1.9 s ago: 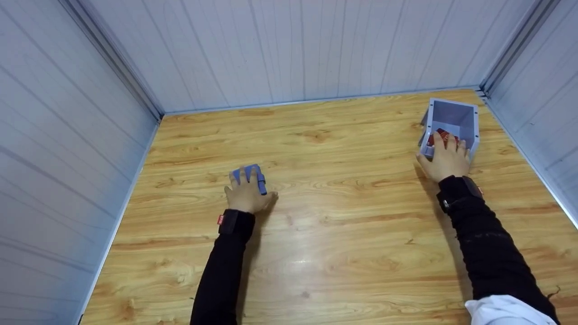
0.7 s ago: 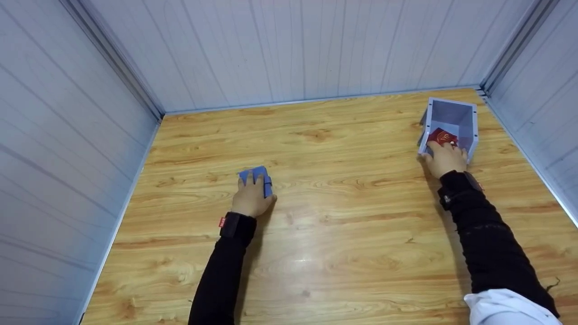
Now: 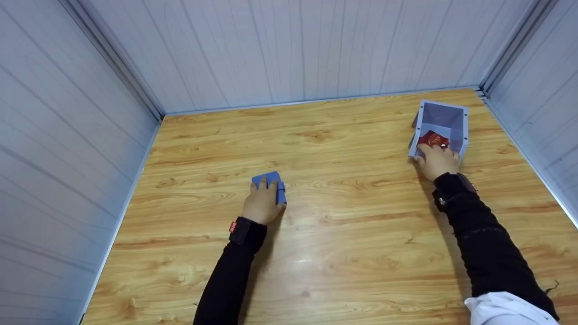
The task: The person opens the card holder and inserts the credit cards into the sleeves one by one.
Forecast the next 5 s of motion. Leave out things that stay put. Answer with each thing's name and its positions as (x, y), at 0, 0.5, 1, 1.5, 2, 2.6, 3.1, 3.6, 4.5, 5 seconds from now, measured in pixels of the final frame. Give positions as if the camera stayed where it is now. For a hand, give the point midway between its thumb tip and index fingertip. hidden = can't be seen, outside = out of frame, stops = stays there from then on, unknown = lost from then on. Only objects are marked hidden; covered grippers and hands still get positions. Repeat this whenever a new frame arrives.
blue card holder: (268, 190) (278, 192) (288, 196) (297, 199) (305, 205) (313, 207) (316, 208) (319, 208) stops
gray plastic bin: (439, 135) (430, 135) (421, 138) (412, 141) (402, 146) (393, 151) (389, 157) stops
red VIP card: (433, 141) (425, 143) (417, 145) (409, 148) (399, 152) (390, 158) (386, 162) (384, 164) stops
left hand: (277, 191) (286, 194) (295, 198) (304, 202) (313, 208) (321, 210) (324, 212) (327, 213) (318, 205) (315, 208)
right hand: (414, 150) (405, 154) (398, 157) (389, 160) (379, 166) (371, 174) (367, 178) (367, 182) (360, 171) (332, 195)

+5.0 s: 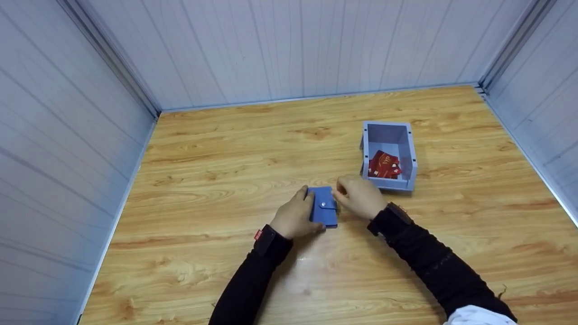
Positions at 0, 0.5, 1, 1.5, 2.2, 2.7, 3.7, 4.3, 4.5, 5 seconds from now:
left hand: (315, 206) (315, 206) (315, 207) (315, 207) (315, 208) (315, 208) (332, 208) (324, 203) (313, 199) (292, 201)
right hand: (333, 192) (326, 201) (321, 202) (322, 202) (347, 195) (348, 203) (343, 204) stops

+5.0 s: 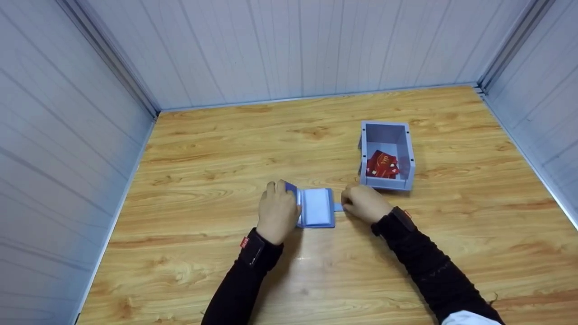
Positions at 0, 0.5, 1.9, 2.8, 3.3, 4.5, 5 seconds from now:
left hand: (290, 201) (289, 207) (291, 214) stops
right hand: (341, 205) (344, 205) (365, 169) (373, 165) (372, 165) (379, 157) (384, 151)

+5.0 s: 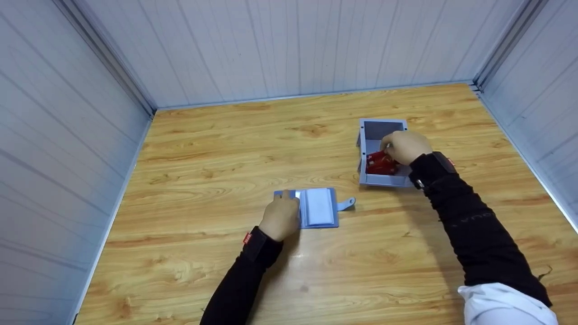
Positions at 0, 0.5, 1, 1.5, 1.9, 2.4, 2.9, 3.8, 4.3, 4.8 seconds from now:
red VIP card: (382, 159) (380, 144) (335, 161) (316, 186) (315, 190) (315, 193) (315, 194) (304, 189) (295, 197) (294, 200)
left hand: (290, 212) (291, 211) (291, 211) (291, 211) (291, 211) (293, 208) (301, 189) (293, 181) (285, 185) (284, 189)
right hand: (383, 148) (383, 136) (343, 157) (322, 183) (322, 189) (321, 193) (320, 193) (325, 195) (330, 199) (330, 199)

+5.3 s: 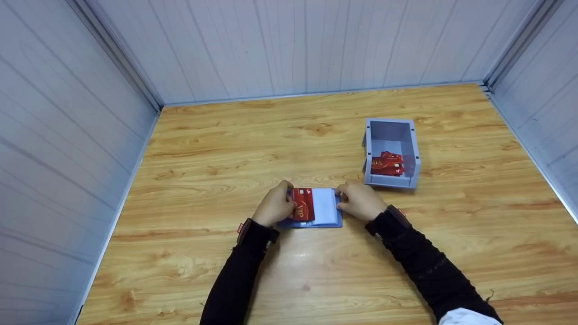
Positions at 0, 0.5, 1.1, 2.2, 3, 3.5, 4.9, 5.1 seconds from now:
red VIP card: (303, 204) (304, 205) (313, 206) (324, 206) stops
left hand: (291, 194) (294, 194) (301, 195) (310, 196) (305, 199) (306, 206) stops
right hand: (334, 199) (334, 199) (334, 199) (334, 200) (334, 199) (338, 192) (378, 161) (380, 163)

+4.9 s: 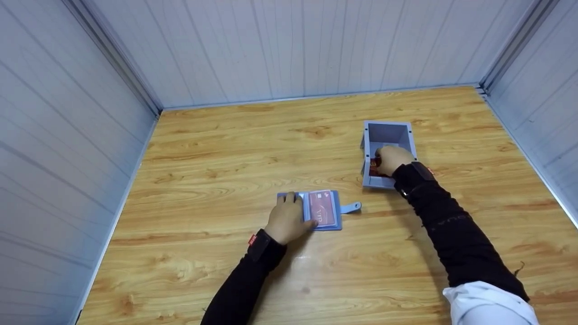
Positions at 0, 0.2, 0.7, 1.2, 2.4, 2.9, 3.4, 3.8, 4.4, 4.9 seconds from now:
red VIP card: (376, 168) (376, 168) (376, 168) (376, 168) (376, 167) (376, 166) (387, 159) (390, 143) (341, 178) (340, 196)
right hand: (376, 163) (378, 165) (378, 164) (377, 165) (376, 167) (378, 165) (386, 147) (391, 132) (347, 167) (344, 186)

